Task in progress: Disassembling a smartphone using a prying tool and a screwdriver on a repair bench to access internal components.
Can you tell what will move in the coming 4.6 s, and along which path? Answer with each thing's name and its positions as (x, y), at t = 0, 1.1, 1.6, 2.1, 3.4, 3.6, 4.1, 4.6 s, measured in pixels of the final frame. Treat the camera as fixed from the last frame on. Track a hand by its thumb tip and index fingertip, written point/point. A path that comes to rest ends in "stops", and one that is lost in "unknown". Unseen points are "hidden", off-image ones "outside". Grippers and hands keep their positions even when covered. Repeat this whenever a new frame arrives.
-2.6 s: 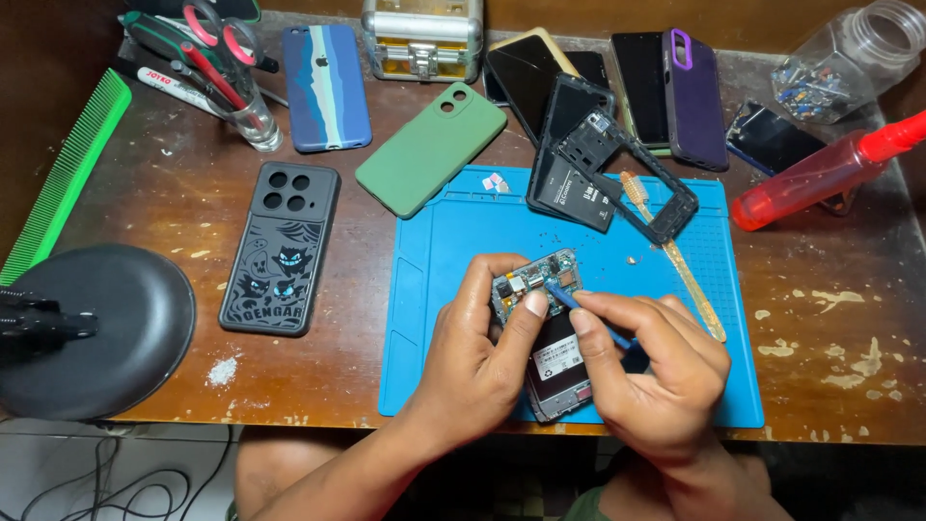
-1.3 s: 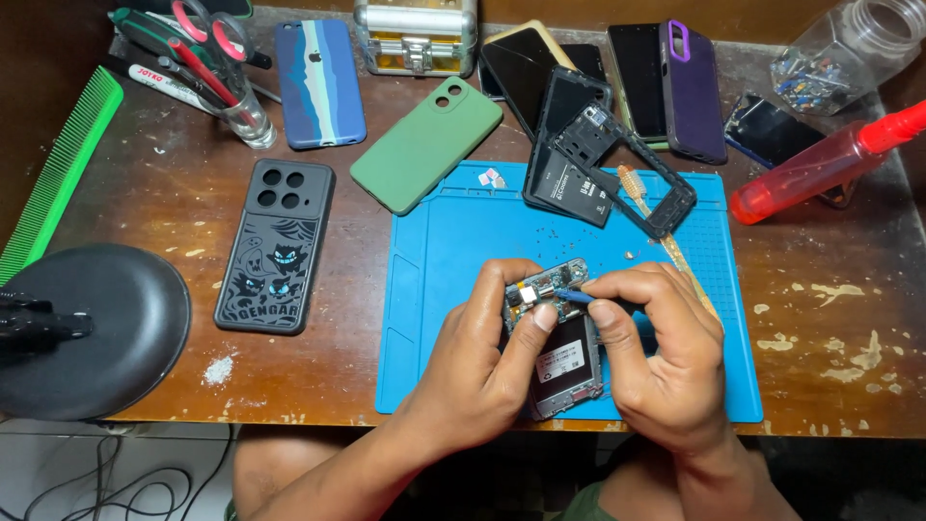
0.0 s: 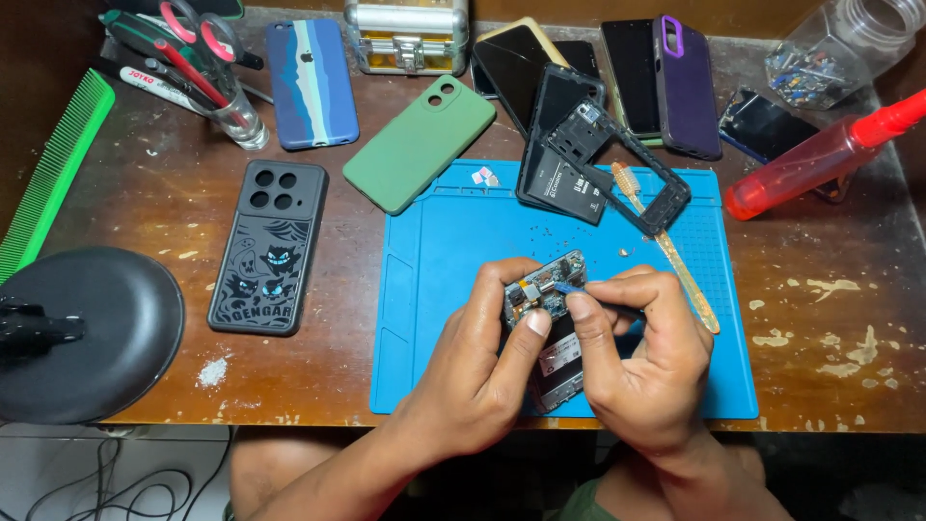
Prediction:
opened smartphone with exposed circuit board: (554, 331) (561, 336) (561, 335) (567, 334) (553, 322) (553, 322) (551, 293) (551, 292)
blue plastic prying tool: (583, 295) (591, 302) (587, 299) (587, 295) (559, 282) (557, 282) (633, 282) (598, 286)
left hand: (542, 313)/(546, 283) (548, 320)/(550, 290) (546, 317)/(552, 290) (549, 323)/(555, 289) (536, 298)/(535, 268) (536, 298)/(536, 270) (515, 285)/(496, 237) (530, 303)/(528, 241)
right hand: (579, 297)/(596, 298) (565, 299)/(605, 309) (567, 298)/(600, 311) (583, 299)/(605, 296) (597, 300)/(563, 288) (594, 291)/(569, 290) (655, 292)/(662, 290) (615, 295)/(599, 283)

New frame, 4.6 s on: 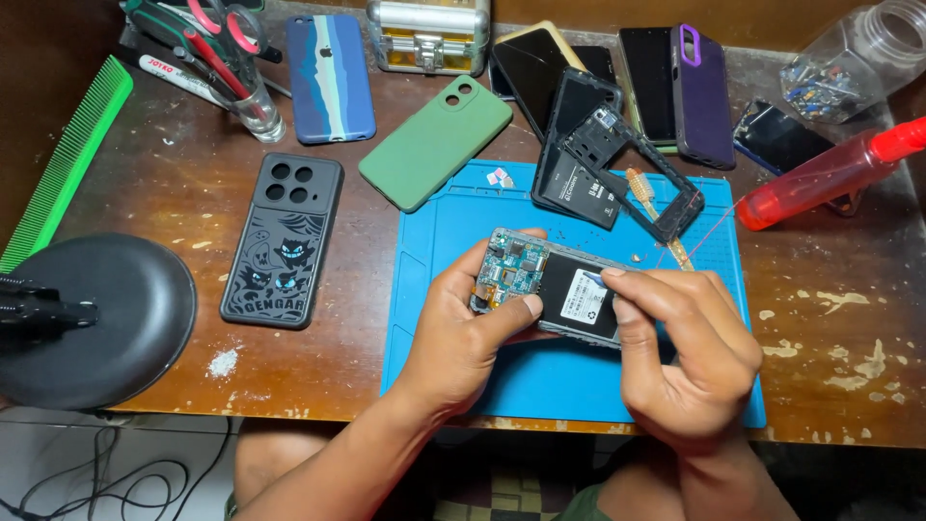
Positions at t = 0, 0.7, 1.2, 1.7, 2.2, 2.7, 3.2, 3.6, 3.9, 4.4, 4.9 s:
opened smartphone with exposed circuit board: (561, 289) (565, 299) (568, 301) (569, 298) (569, 304) (570, 310) (577, 319) stops
blue plastic prying tool: (610, 284) (563, 288) (558, 292) (555, 295) (570, 289) (571, 288) (583, 300) (581, 304) (585, 299) (588, 305) (579, 308)
left hand: (540, 299)/(540, 238) (545, 315)/(536, 260) (555, 307)/(539, 266) (551, 298)/(542, 269) (544, 296)/(541, 263) (550, 303)/(553, 272) (559, 313)/(568, 281) stops
right hand: (626, 294)/(611, 281) (586, 298)/(574, 282) (578, 303)/(569, 291) (571, 305)/(569, 297) (587, 300)/(588, 287) (592, 293)/(581, 290) (602, 298)/(591, 296) (610, 298)/(593, 297) (606, 298)/(599, 292) (613, 301)/(601, 304) (605, 304)/(595, 296)

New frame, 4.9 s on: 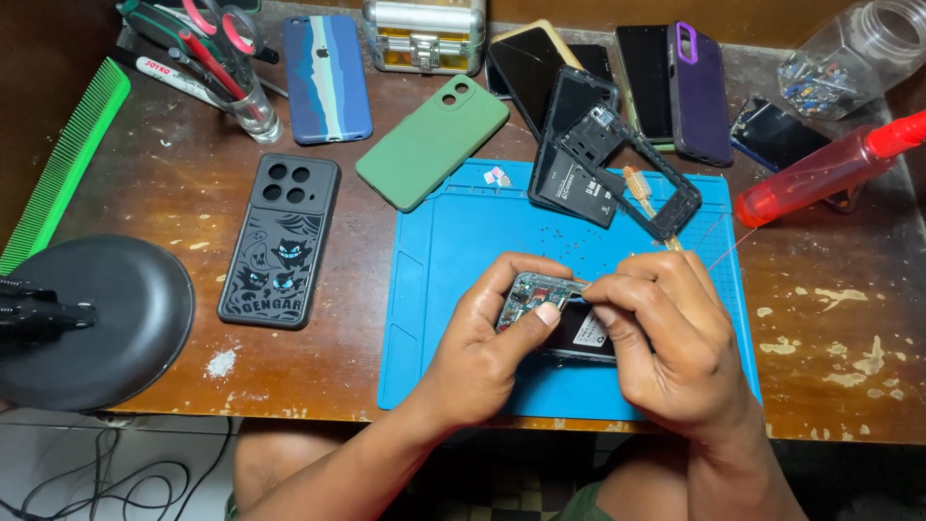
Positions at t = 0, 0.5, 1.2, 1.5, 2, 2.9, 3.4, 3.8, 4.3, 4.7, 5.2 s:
opened smartphone with exposed circuit board: (573, 318) (564, 308) (564, 307) (566, 303) (568, 300) (569, 301) (571, 301) (567, 300) (544, 286) (534, 280) (533, 284)
blue plastic prying tool: (575, 306) (566, 309) (564, 303) (566, 301) (561, 300) (556, 307) (558, 305) (576, 295) (736, 251) (673, 275) (658, 288)
left hand: (552, 308)/(565, 281) (536, 287)/(546, 263) (533, 287)/(544, 262) (530, 283)/(540, 257) (530, 285)/(539, 252) (530, 287)/(541, 257) (532, 286)/(543, 255) (528, 285)/(539, 256) (508, 272)/(506, 243) (510, 267)/(492, 238) (513, 273)/(494, 242)
right hand: (601, 302)/(591, 293) (583, 311)/(588, 323) (580, 307)/(584, 322) (583, 309)/(587, 327) (566, 312)/(577, 327) (552, 325)/(564, 337) (557, 319)/(566, 330) (577, 315)/(585, 315) (720, 278)/(701, 261) (646, 268)/(645, 264) (633, 278)/(633, 281)

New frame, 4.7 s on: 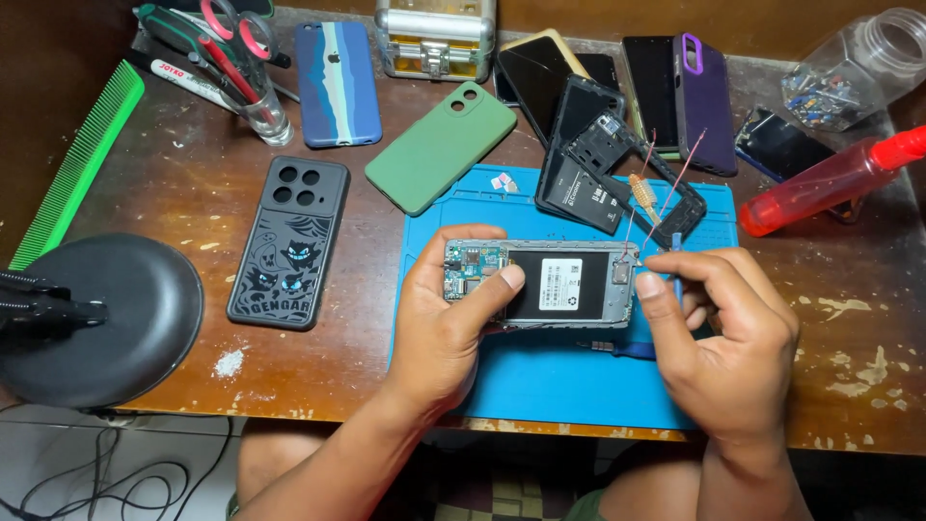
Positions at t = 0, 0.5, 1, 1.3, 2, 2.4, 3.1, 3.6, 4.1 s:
opened smartphone with exposed circuit board: (540, 284) (539, 287) (549, 291) (570, 286) (574, 256) (553, 236) (541, 219) (535, 223) (531, 223)
blue plastic prying tool: (676, 281) (662, 293) (672, 303) (686, 291) (699, 296) (624, 299) (635, 302) stops
blue-handled screwdriver: (632, 349) (632, 349) (632, 349) (632, 349) (632, 349) (632, 349) (629, 348) (640, 327) (596, 339)
left hand: (516, 271)/(498, 242) (519, 276)/(500, 246) (528, 281)/(508, 249) (538, 281)/(538, 250) (492, 264)/(554, 237) (474, 236)/(529, 231) (476, 241)/(517, 200) (478, 244)/(517, 204) (476, 248)/(509, 208)
right hand: (650, 273)/(649, 269) (637, 282)/(637, 285) (635, 285)/(645, 283) (659, 275)/(669, 268) (709, 259)/(700, 234) (635, 311)/(633, 298) (623, 363)/(625, 342) (631, 341)/(634, 322) (581, 340)/(589, 326)

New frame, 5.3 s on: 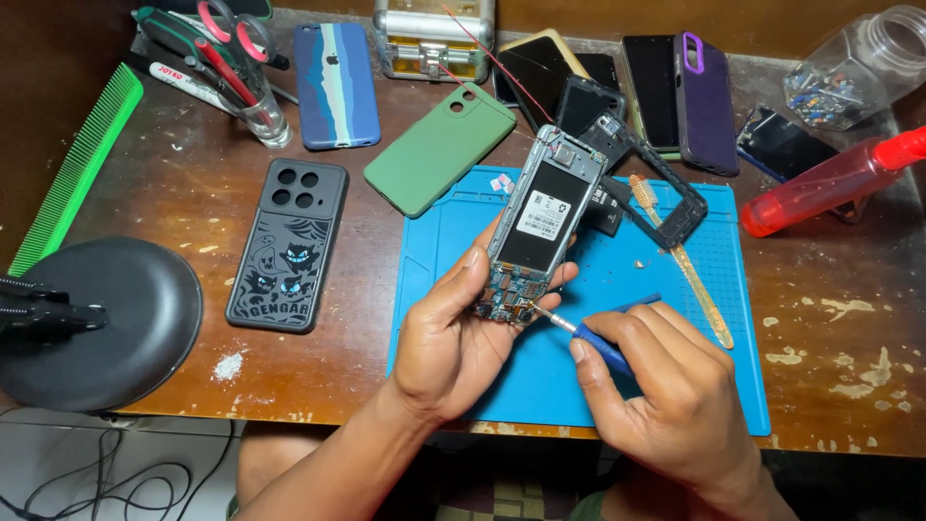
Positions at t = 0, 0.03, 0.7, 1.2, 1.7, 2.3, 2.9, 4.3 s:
blue-handled screwdriver: (593, 340) (594, 340) (593, 342) (594, 343) (579, 342) (580, 339) (573, 330) (576, 330)
right hand: (577, 340)/(587, 338) (578, 340)/(587, 338) (579, 339)/(587, 337) (579, 338)/(541, 310) (559, 337)/(572, 334) (558, 345)/(581, 318) (575, 349)/(583, 320) (587, 336)/(583, 316)

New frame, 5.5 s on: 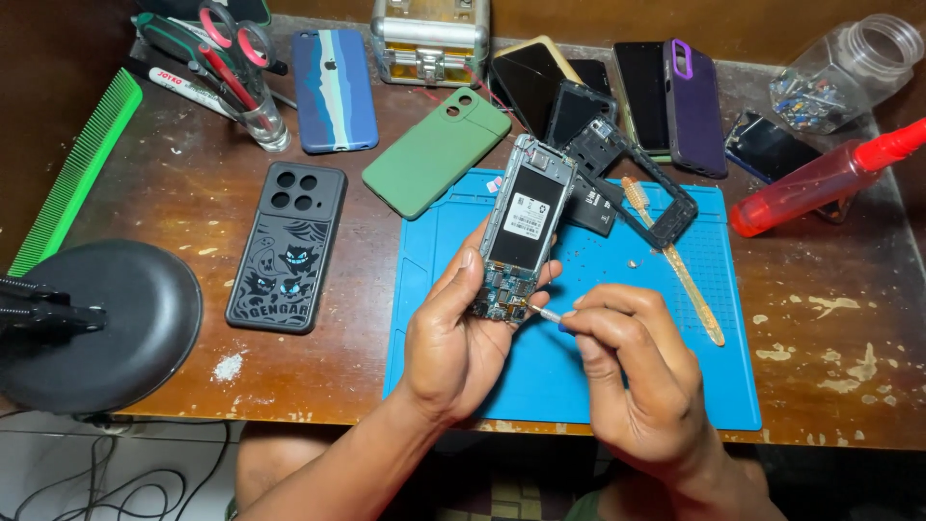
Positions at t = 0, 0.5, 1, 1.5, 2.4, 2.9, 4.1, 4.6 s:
opened smartphone with exposed circuit board: (522, 230) (524, 231) (516, 226) (446, 194) (538, 240) stops
blue-handled screwdriver: (566, 324) (568, 327) (579, 320) (584, 333) (593, 360) (576, 361) (574, 358) (580, 351)
left hand: (475, 251)/(511, 214) (477, 252)/(513, 212) (467, 246)/(502, 207) (400, 223)/(431, 178) (495, 262)/(528, 214) (500, 266)/(532, 219) (498, 265)/(530, 218) (499, 266)/(524, 217)
right hand: (584, 338)/(570, 318) (566, 348)/(575, 315) (592, 331)/(587, 316) (567, 337)/(559, 320) (576, 373)/(583, 347) (558, 372)/(563, 347) (559, 371)/(564, 346) (559, 361)/(568, 340)

